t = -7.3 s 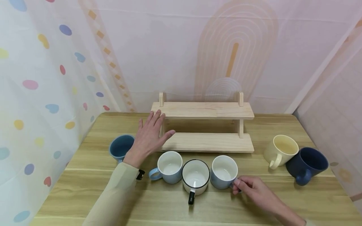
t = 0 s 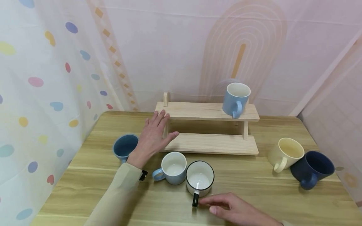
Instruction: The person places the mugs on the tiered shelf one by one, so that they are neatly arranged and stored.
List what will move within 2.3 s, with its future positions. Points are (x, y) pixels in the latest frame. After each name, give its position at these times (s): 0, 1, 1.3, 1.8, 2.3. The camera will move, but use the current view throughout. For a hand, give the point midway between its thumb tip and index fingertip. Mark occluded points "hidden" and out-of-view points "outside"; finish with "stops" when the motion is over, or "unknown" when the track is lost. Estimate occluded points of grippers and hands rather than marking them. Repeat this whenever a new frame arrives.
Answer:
white mug with black rim and handle: (200, 179) (201, 179) (204, 179) (206, 174) (211, 162)
right hand: (196, 204) (195, 201) (202, 196) (209, 186) (213, 178)

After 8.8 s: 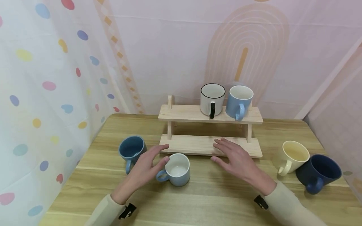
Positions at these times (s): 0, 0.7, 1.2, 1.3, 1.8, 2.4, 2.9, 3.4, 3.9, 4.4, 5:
light blue mug with white interior: (178, 169) (178, 169) (178, 170) (178, 170) (178, 170) (183, 169) (185, 156) (184, 139) (184, 121) (184, 110) (185, 103)
left hand: (161, 151) (155, 167) (157, 175) (157, 176) (157, 177) (159, 177) (163, 168) (164, 152) (168, 134) (171, 122) (174, 113)
right hand: (204, 150) (209, 158) stops

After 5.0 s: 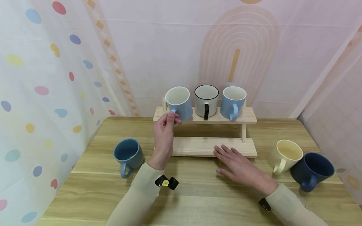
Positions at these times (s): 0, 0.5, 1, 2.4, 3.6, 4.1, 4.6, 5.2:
left hand: (168, 114) (169, 112) (173, 110) (169, 117) (139, 141) (117, 146) (99, 154) (105, 168)

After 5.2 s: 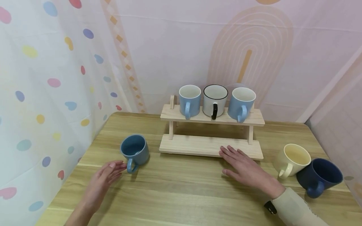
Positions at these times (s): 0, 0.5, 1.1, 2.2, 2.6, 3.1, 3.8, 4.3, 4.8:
teal blue mug: (135, 150) (135, 150) (135, 150) (138, 146) (147, 141) (161, 137) (174, 134) (176, 134) (178, 133)
left hand: (112, 162) (120, 165) (127, 162) (122, 160) (131, 157) (146, 152) (163, 148) (168, 148) (172, 145)

